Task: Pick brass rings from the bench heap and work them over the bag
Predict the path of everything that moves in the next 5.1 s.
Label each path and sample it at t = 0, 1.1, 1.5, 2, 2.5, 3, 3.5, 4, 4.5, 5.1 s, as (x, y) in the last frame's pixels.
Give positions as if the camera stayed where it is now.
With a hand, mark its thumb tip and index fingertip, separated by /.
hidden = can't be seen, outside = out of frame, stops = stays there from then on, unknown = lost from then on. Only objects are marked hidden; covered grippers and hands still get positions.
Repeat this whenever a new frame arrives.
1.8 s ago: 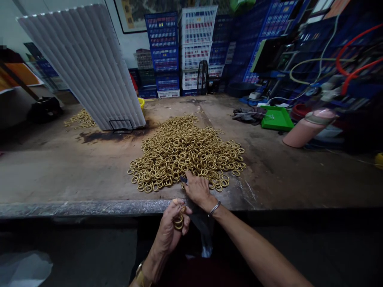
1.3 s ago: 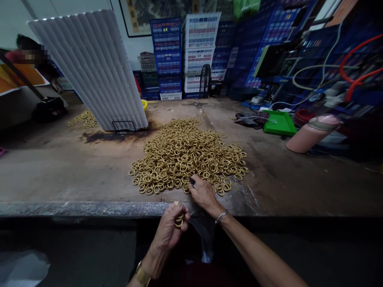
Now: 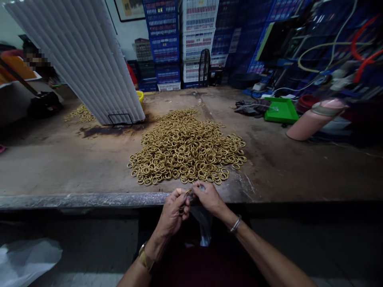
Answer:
small dark hand tool: (201, 187) (204, 164) (207, 170) (201, 187) (201, 184) (192, 196) (211, 185) (195, 187) (197, 191) (198, 192)
handful of brass rings: (181, 209) (180, 208) (182, 204) hidden hidden hidden (179, 212) (173, 211) (179, 211) hidden
brass ring: hidden hidden hidden hidden hidden hidden (196, 189) (193, 191) (190, 193) (188, 198)
left hand: (186, 193)/(186, 196) (183, 193)/(185, 193) (185, 189)/(185, 193) (188, 189)/(189, 195) (187, 191)/(188, 197) (189, 192)/(189, 198) (182, 196)/(183, 201) (176, 194)/(180, 193) (182, 192)/(184, 193) (187, 195)/(189, 202)
right hand: (192, 187)/(192, 193) (204, 167)/(204, 165) (204, 171)/(203, 170) (191, 185)/(194, 190) (192, 185)/(192, 192) (195, 200)/(191, 200) (207, 186)/(205, 187) (194, 192)/(196, 188) (194, 192)/(194, 191) (190, 190)/(192, 195)

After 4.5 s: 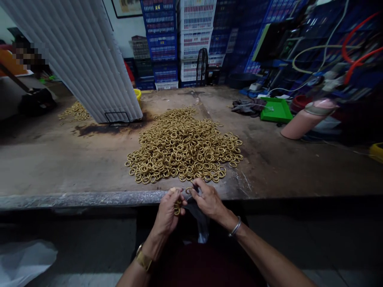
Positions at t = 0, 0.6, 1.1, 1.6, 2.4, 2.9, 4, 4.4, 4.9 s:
small dark hand tool: (196, 188) (197, 190) (189, 196) (198, 185) (200, 174) (202, 175) (203, 190) (202, 189) (192, 199)
handful of brass rings: (177, 208) hidden hidden (180, 215) hidden hidden hidden hidden hidden
brass ring: (189, 191) (186, 195) (185, 194) (190, 208) hidden hidden hidden hidden hidden
brass ring: hidden hidden hidden hidden (199, 185) (198, 178) (193, 193) (190, 193) (188, 196)
left hand: (181, 190)/(182, 191) (186, 193)/(188, 199) (186, 193)/(187, 199) (191, 211)/(191, 220) (196, 199)/(195, 207) (199, 175)/(197, 179) (192, 193)/(195, 203) (187, 194)/(190, 198) (188, 196)/(190, 203)
right hand: (192, 190)/(192, 189) (189, 188)/(190, 193) (191, 199)/(188, 200) (198, 188)/(195, 185) (202, 178)/(200, 174) (202, 178)/(199, 174) (194, 188)/(194, 195) (193, 188)/(192, 194) (194, 203)/(189, 205)

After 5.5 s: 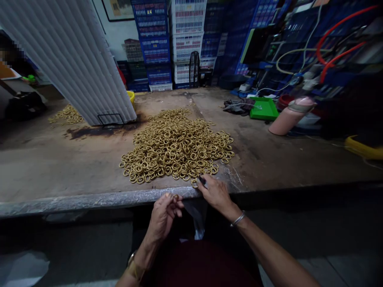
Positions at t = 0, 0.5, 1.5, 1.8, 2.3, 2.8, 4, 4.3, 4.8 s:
small dark hand tool: (202, 181) (194, 181) (195, 187) (188, 193) (185, 196) (188, 194) (201, 171) (200, 175) (199, 181)
handful of brass rings: (175, 199) (175, 208) hidden hidden hidden hidden hidden hidden hidden
brass ring: (194, 185) (191, 185) (182, 193) (182, 192) (180, 194) (182, 199) hidden hidden hidden
brass ring: hidden hidden hidden hidden hidden hidden (191, 178) (190, 186) (189, 187)
left hand: (174, 193)/(176, 198) (179, 191)/(180, 194) (180, 192)/(183, 198) (180, 192)/(183, 200) (180, 195)/(181, 201) (182, 202)/(183, 208) (185, 182)/(185, 178) (187, 188)/(191, 184) (188, 186)/(189, 195)
right hand: (200, 182)/(201, 180) (195, 185)/(193, 182) (185, 187)/(184, 192) (188, 196)/(185, 198) (189, 199)/(185, 200) (190, 199)/(188, 203) (192, 175)/(194, 176) (190, 180)/(192, 181) (189, 182)/(191, 186)

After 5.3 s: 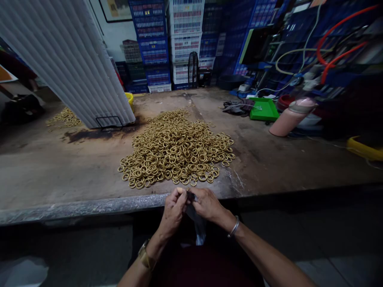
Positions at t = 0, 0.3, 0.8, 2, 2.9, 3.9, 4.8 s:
small dark hand tool: (191, 196) (190, 197) (197, 177) (196, 183) (188, 194) (195, 176) (199, 180)
left hand: (186, 192)/(188, 199) (187, 195)/(187, 204) (183, 193)/(186, 200) (186, 189)/(187, 193) (183, 190)/(184, 197) (177, 189)/(179, 194) (192, 188)/(193, 189)
right hand: (194, 199)/(190, 200) (194, 198)/(190, 198) (197, 180)/(196, 177) (186, 184)/(190, 191) (191, 197)/(187, 197) (199, 180)/(196, 177) (190, 181)/(192, 185)

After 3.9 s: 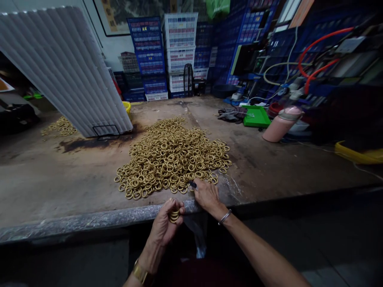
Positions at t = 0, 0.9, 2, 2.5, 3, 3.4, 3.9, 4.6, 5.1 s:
small dark hand tool: (193, 184) (197, 189) (196, 190) (192, 185) (191, 193) (194, 194) (194, 191) (187, 201) (189, 192)
brass ring: hidden hidden hidden hidden (185, 194) (182, 195) (183, 196) (183, 198) (182, 202)
left hand: (175, 199)/(177, 204) (190, 197)/(191, 198) (182, 201)/(185, 206) (177, 197)/(181, 203) (183, 194)/(183, 194) (182, 196)/(183, 201) (182, 196)/(185, 202) (181, 197)/(182, 204) (178, 202)/(179, 211)
right hand: (197, 188)/(194, 185) (188, 190)/(190, 194) (197, 193)/(194, 189) (192, 188)/(194, 185) (190, 196)/(188, 192) (185, 193)/(186, 198) (183, 192)/(186, 199) (187, 205)/(184, 206) (188, 195)/(185, 195)

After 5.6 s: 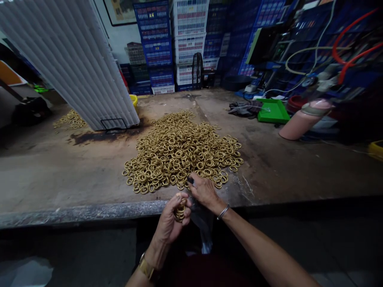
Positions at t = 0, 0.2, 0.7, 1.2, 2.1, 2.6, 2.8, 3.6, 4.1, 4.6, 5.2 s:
small dark hand tool: (190, 180) (194, 178) (206, 179) (205, 183) (203, 188) (195, 197) (195, 197) (196, 176) (207, 172) (211, 178) (213, 182)
brass ring: hidden hidden (193, 186) (193, 187) (192, 196) (192, 195) (191, 195) hidden hidden hidden hidden
left hand: (181, 196)/(186, 196) (181, 194)/(184, 200) (187, 185)/(187, 184) (190, 186)/(190, 186) (190, 193)/(192, 200) (189, 193)/(190, 200) (190, 195)/(190, 203) (186, 231)/(184, 235) (207, 210)/(206, 218) (200, 179)/(201, 183) (202, 188)/(203, 189)
right hand: (190, 182)/(189, 180) (193, 179)/(191, 178) (197, 177)/(196, 179) (196, 184)/(195, 188) (192, 187)/(193, 191) (196, 200)/(192, 199) (197, 200)/(192, 199) (198, 179)/(198, 177) (203, 172)/(200, 174) (202, 177)/(203, 185) (204, 185)/(208, 189)

